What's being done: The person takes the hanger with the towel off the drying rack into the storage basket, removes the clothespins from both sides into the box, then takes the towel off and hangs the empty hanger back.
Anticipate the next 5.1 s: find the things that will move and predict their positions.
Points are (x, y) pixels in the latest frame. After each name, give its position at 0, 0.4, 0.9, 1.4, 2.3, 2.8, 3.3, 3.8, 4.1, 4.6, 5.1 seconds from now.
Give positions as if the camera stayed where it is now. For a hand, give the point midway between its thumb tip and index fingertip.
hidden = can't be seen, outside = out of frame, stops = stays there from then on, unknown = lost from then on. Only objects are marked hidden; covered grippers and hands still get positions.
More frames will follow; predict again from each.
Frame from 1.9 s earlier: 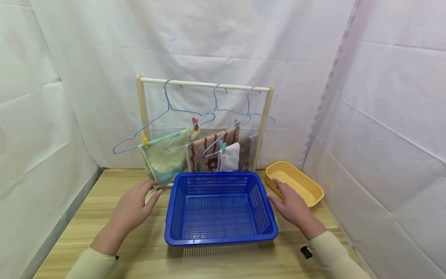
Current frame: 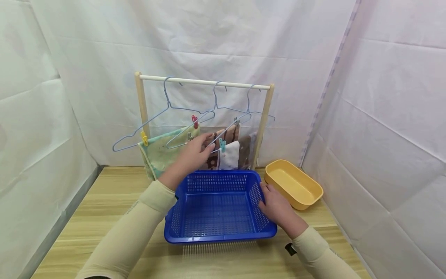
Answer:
light blue wire hanger: (248, 113) (248, 113) (248, 113) (248, 113) (247, 112) (243, 106) (236, 101) (227, 98) (222, 98) (215, 96) (216, 97)
white, brown and grey striped towel: (240, 153) (240, 153) (240, 153) (241, 153) (238, 153) (236, 150) (232, 147) (226, 147) (221, 147) (217, 148) (218, 154)
teal clothespin: (222, 145) (222, 145) (222, 145) (223, 146) (221, 142) (216, 139) (209, 136) (199, 134) (193, 136) (184, 137) (183, 139)
teal clothespin: hidden hidden hidden hidden hidden (257, 123) (253, 120) (249, 117) (247, 118) (243, 118) (247, 121)
left hand: (213, 139) (217, 137) (217, 140) (217, 140) (214, 137) (210, 134) (201, 131) (190, 128) (183, 130) (172, 131) (169, 133)

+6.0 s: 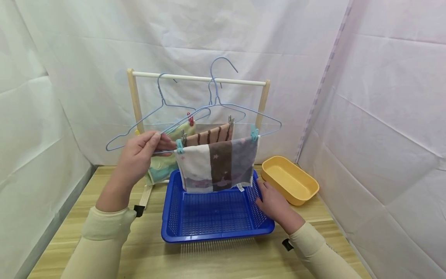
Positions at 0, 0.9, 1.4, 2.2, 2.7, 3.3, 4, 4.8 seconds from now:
light blue wire hanger: (218, 105) (223, 128) (222, 135) (220, 144) (221, 151) (221, 154) stops
white, brown and grey striped towel: (220, 165) (220, 181) (221, 184) (220, 192) (220, 196) (220, 199) stops
teal clothespin: (180, 146) (185, 163) (187, 169) (188, 177) (189, 181) stops
teal clothespin: (254, 133) (252, 154) (252, 160) (250, 168) (249, 173) (247, 176) stops
left hand: (164, 139) (171, 157) (174, 162) (176, 170) (177, 175) stops
right hand: (259, 190) (258, 189) (258, 189) (259, 189) (258, 190) (258, 190) (259, 189) (250, 176)

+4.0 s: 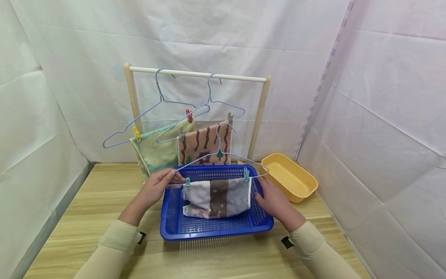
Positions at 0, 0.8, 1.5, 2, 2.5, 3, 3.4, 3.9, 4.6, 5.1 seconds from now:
teal clothespin: (246, 175) (247, 175) (247, 176) (246, 177) (246, 178) (246, 179) (246, 178) (247, 174) (254, 167) (266, 157)
right hand: (258, 187) (249, 174) (245, 174) (245, 178) (246, 179) (246, 178) (246, 177) (249, 171) (253, 167) (264, 157)

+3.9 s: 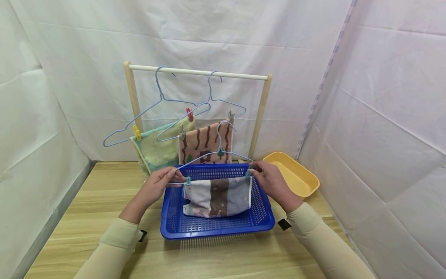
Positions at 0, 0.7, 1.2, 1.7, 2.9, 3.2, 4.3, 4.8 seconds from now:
teal clothespin: (248, 174) (255, 167) (267, 156) (274, 147) (273, 156) (272, 160) hidden hidden
right hand: (250, 170) (254, 166) (265, 156) (272, 148) (275, 158) (275, 162) (272, 171) (272, 171)

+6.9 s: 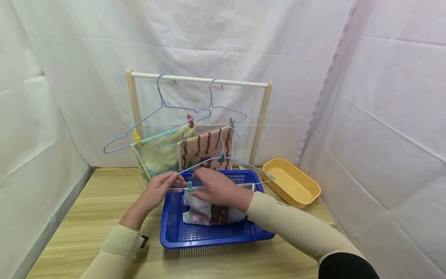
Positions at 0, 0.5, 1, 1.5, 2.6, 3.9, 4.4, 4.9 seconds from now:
teal clothespin: (190, 186) (190, 186) (189, 186) (189, 183) (198, 176) (224, 163) (238, 155) (264, 143)
right hand: (192, 188) (188, 189) (189, 190) (191, 187) (196, 179) (224, 169) (239, 158) (265, 147)

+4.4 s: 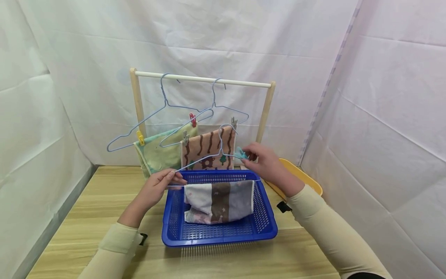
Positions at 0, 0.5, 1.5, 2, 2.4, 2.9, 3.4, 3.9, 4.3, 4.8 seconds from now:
teal clothespin: (240, 154) (266, 143) (275, 157) (274, 167) (274, 172) (274, 175) (274, 175) (276, 177) (276, 177) hidden
right hand: (241, 157) (267, 147) (278, 164) (279, 172) (279, 175) (281, 177) (280, 178) (280, 166) (272, 155) (260, 149)

